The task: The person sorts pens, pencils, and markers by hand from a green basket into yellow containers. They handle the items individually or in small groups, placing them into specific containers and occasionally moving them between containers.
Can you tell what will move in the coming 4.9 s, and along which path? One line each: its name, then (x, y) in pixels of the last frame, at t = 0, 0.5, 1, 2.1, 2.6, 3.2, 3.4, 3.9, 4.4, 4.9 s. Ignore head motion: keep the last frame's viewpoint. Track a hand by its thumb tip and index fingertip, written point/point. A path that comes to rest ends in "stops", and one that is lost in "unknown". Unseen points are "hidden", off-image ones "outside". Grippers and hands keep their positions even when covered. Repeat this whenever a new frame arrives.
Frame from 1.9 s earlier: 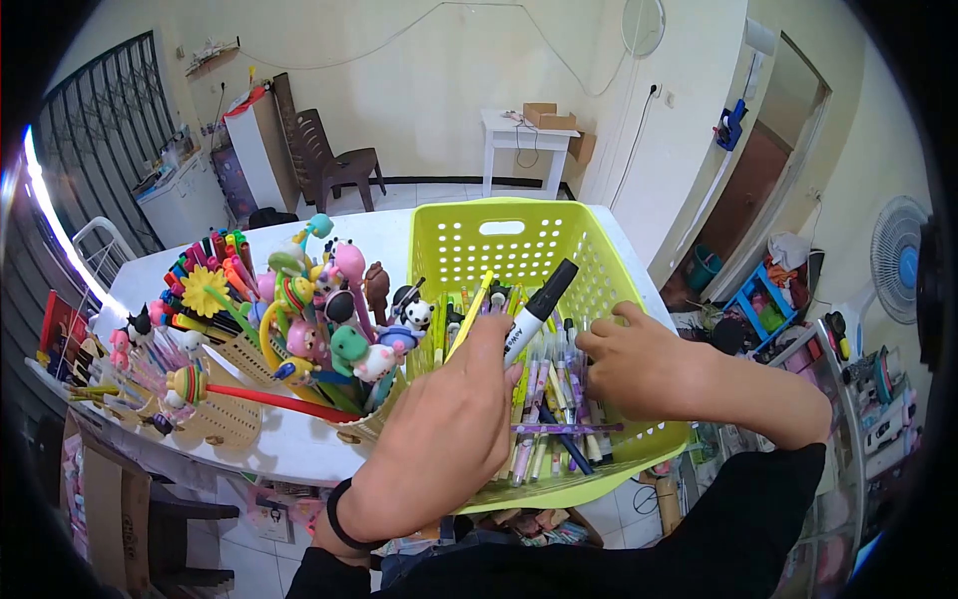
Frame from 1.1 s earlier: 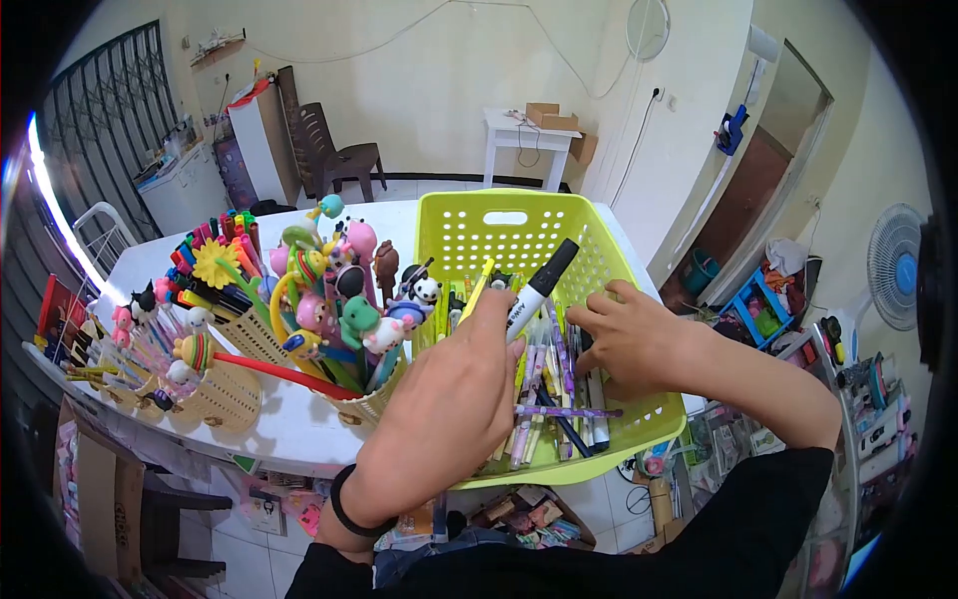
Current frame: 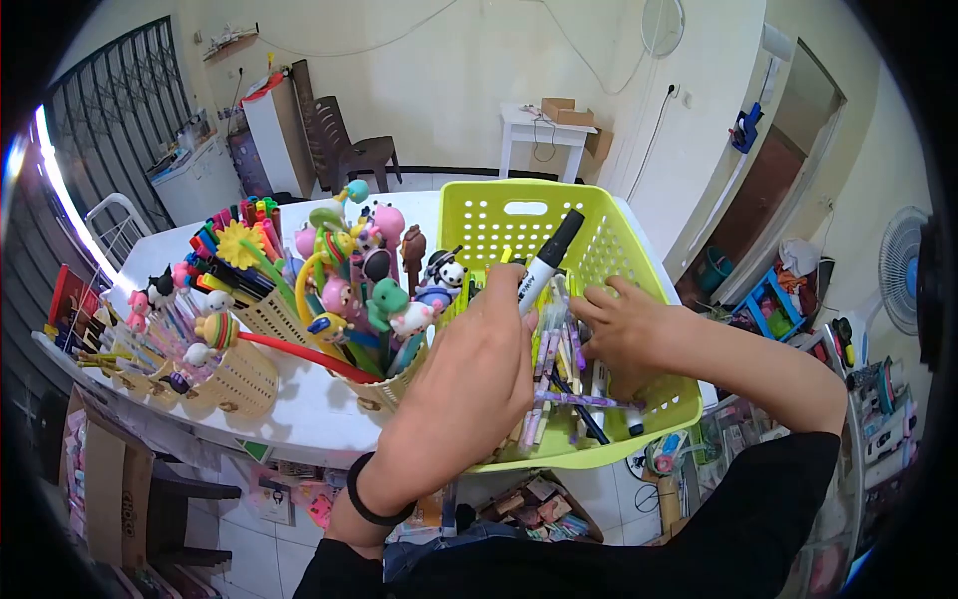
white marker with black cap: (548, 262) (555, 273) (509, 277) (523, 259) (515, 276) (236, 439) (342, 437) (367, 437) (367, 433) (364, 443)
white marker with black cap: (629, 404) (613, 306) (549, 267) (555, 259) (557, 259) (278, 438) (364, 436) (393, 437) (396, 439) (395, 451)
white marker with black cap: hidden hidden hidden hidden (633, 311) (351, 461) (414, 462) (431, 446) stops
left hand: (531, 326)/(522, 294) (587, 361)/(532, 308) (565, 341)/(540, 298) (553, 325)/(523, 295) (574, 335)/(544, 304) (377, 499)/(320, 370) (423, 500)/(416, 387) (453, 485)/(442, 400) (455, 484)/(445, 407) (455, 487)/(444, 413)
right hand: (618, 386)/(601, 357) (651, 278)/(633, 265) (628, 247)/(627, 189) (582, 332)/(548, 271) (687, 234)/(672, 151) (476, 342)/(477, 335) (510, 354)/(514, 348) (563, 326)/(562, 324) (564, 347)/(516, 333) (594, 382)/(581, 380)

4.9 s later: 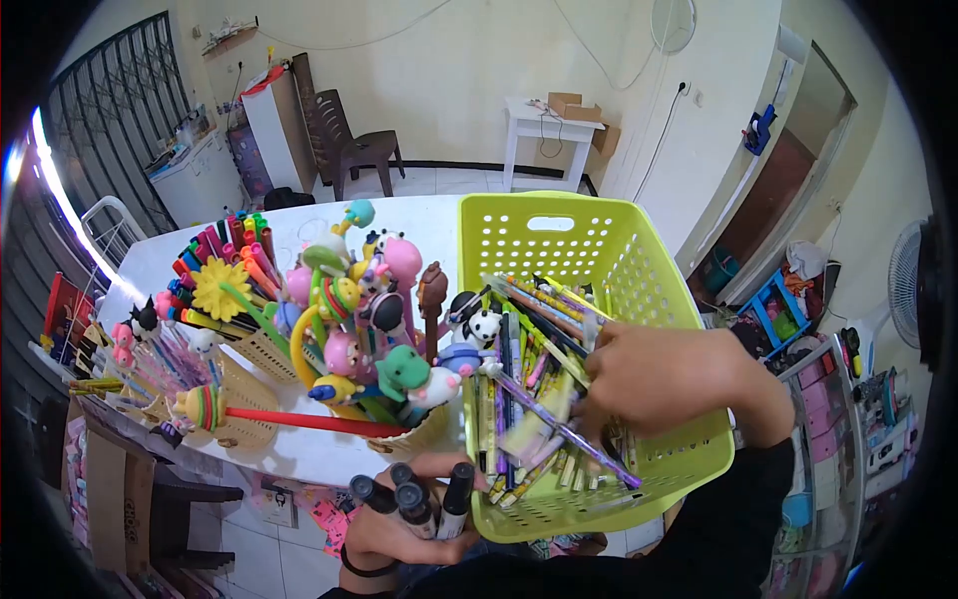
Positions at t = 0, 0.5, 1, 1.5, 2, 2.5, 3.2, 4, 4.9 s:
white marker with black cap: (380, 502) (339, 521) (342, 513) (399, 486) (176, 518) (59, 459) (52, 340) (86, 361) (73, 373)
white marker with black cap: (415, 509) (381, 534) (387, 527) (429, 497) (158, 534) (51, 454) (53, 339) (85, 363) hidden
white marker with black cap: (454, 505) (441, 519) (445, 514) (458, 499) (171, 529) (54, 447) (54, 341) (86, 363) hidden
left hand: (479, 541)/(469, 471) (467, 531)/(425, 503) (470, 532)/(451, 494) (474, 544)/(475, 466) (195, 544)/(172, 520) (46, 431)/(48, 431) (62, 331)/(44, 321) (58, 358)/(62, 331) unknown
right hand: (624, 423)/(609, 419) (608, 360)/(565, 340) (532, 433)/(490, 410) (578, 394)/(567, 398) (657, 494)/(606, 470) (134, 539)/(95, 518) (46, 342)/(33, 314) (71, 344)/(72, 335) (164, 544)/(146, 514)

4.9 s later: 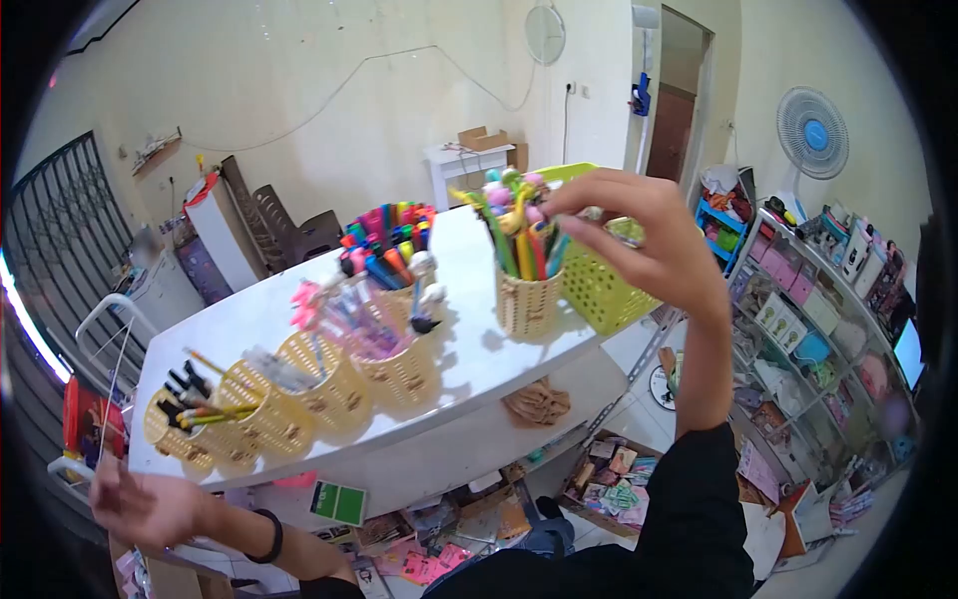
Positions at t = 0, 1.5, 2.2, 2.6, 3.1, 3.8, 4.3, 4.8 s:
bunch of green pencils: hidden hidden (567, 214) (624, 158) (615, 155) (548, 304) (549, 312) (487, 401)
pair of yellow-green pencils: hidden hidden hidden hidden hidden (559, 229) (564, 221) (690, 223)
left hand: (109, 512)/(104, 471) (628, 300)/(616, 279) (632, 294)/(615, 276) (661, 207)/(653, 207) (629, 148)/(645, 156) (570, 293)/(578, 303) (570, 303)/(579, 305) (498, 401)/(521, 378)
right hand: (570, 225)/(556, 214) (611, 254)/(590, 262) (588, 230)/(580, 230) (641, 145)/(636, 134) (697, 221)/(695, 212) (583, 230)/(574, 225) (592, 214)/(583, 210) (693, 217)/(678, 219)

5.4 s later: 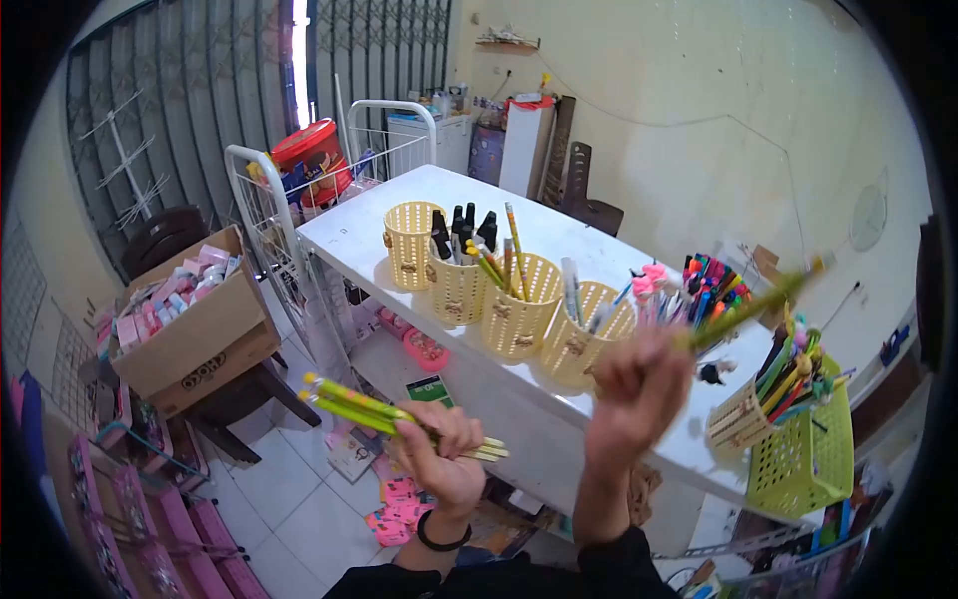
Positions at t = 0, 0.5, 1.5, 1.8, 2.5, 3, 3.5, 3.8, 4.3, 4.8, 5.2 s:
bunch of green pencils: (401, 419) (283, 383) (585, 190) (574, 171) (542, 275) (516, 253) (531, 245) (510, 255) (537, 283) stops
pair of yellow-green pencils: (733, 314) (558, 203) hidden hidden (511, 254) (512, 248) (537, 245) (515, 251) hidden hidden hidden
left hand: (394, 421)/(432, 422) (267, 382)/(301, 385) (583, 214)/(588, 192) (560, 177)/(554, 141) (562, 302)/(467, 233) (549, 266)/(476, 203) (553, 252)/(520, 196) (539, 258)/(524, 211) (534, 357)/(456, 251) (702, 573)/(733, 523) (804, 489)/(809, 463)
right hand: (678, 352)/(644, 356) (542, 223)/(542, 220) (545, 249)/(565, 183) (559, 218)/(564, 190) (557, 151)/(538, 174) (526, 164)/(498, 199) (572, 163)/(533, 168) (672, 228)/(623, 211) unknown

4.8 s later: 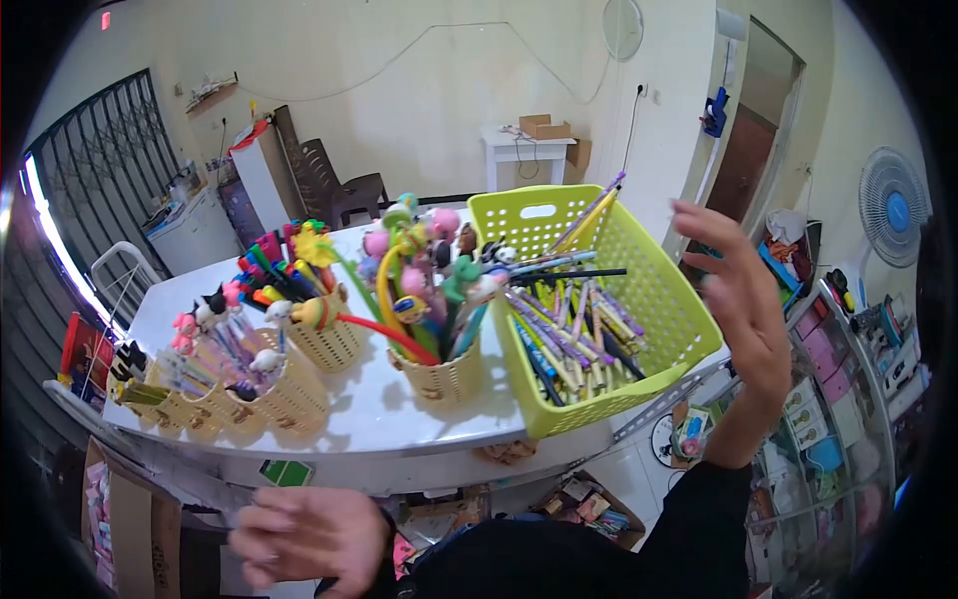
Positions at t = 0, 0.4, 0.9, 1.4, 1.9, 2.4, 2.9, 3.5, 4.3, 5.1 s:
pink pens with clear caps: hidden hidden (584, 315) (592, 313) (652, 208) (472, 240) (543, 229) (558, 237) (551, 246) (565, 247)
peach pen with clear cap: hidden hidden hidden hidden (595, 317) (595, 317) (595, 317) (653, 296) (575, 247) (587, 243)
left hand: outside/(258, 581) (547, 439)/(545, 386) (534, 441)/(540, 393) (531, 443)/(532, 394) (596, 392)/(591, 357) (520, 240)/(564, 240) (576, 251)/(605, 269) (602, 252)/(598, 267) (584, 248)/(585, 287) (588, 257)/(587, 292)
right hand: (731, 283)/(707, 215) (603, 280)/(568, 286) (598, 301)/(574, 306) (604, 315)/(595, 310) (694, 201)/(694, 182) (659, 302)/(650, 292) (625, 294)/(596, 282) (670, 242)/(642, 210) (591, 290)/(588, 279) (596, 300)/(589, 285)

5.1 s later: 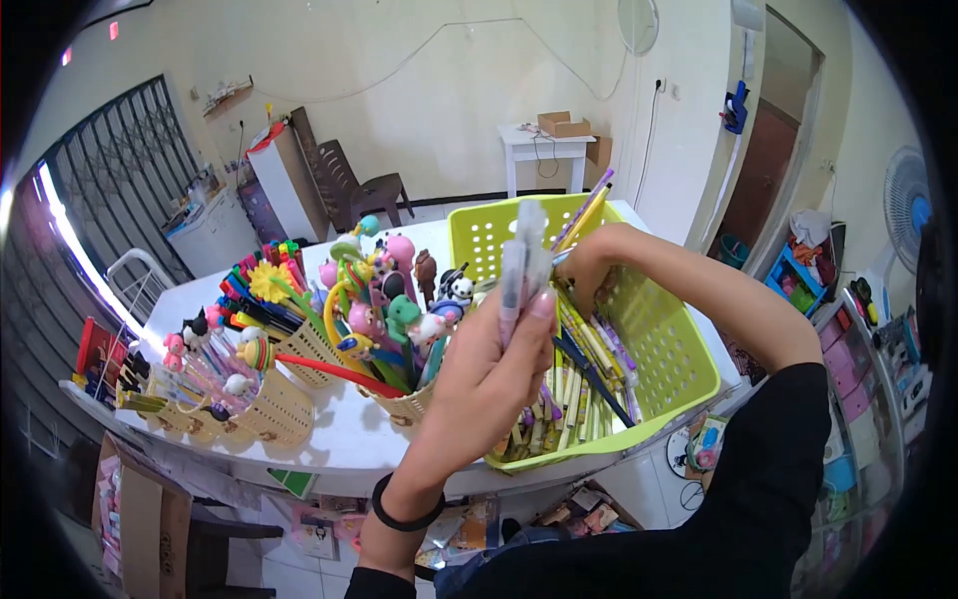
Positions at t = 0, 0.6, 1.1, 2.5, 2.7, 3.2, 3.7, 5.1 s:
pink pens with clear caps: (518, 285) (517, 289) (519, 286) (146, 488) (190, 488) (177, 506) (96, 377) (122, 409)
peach pen with clear cap: (539, 282) (532, 282) (527, 281) (151, 497) (189, 497) (181, 508) (88, 391) hidden
pale pens with clear caps: hidden (582, 297) (623, 335) (148, 505) (190, 501) (178, 511) (101, 381) hidden
left hand: (543, 297)/(543, 337) (542, 300)/(546, 325) (544, 295)/(544, 329) (154, 497)/(169, 504) (181, 492)/(186, 491) (165, 504)/(169, 506) (97, 357)/(110, 391) (323, 541)/(349, 514)
right hand: (590, 322)/(585, 303) (598, 322)/(577, 299) (615, 302)/(612, 277) (240, 507)/(222, 474) (243, 486)/(216, 477) (214, 505)/(197, 495) (254, 509)/(236, 500) (542, 567)/(521, 561)

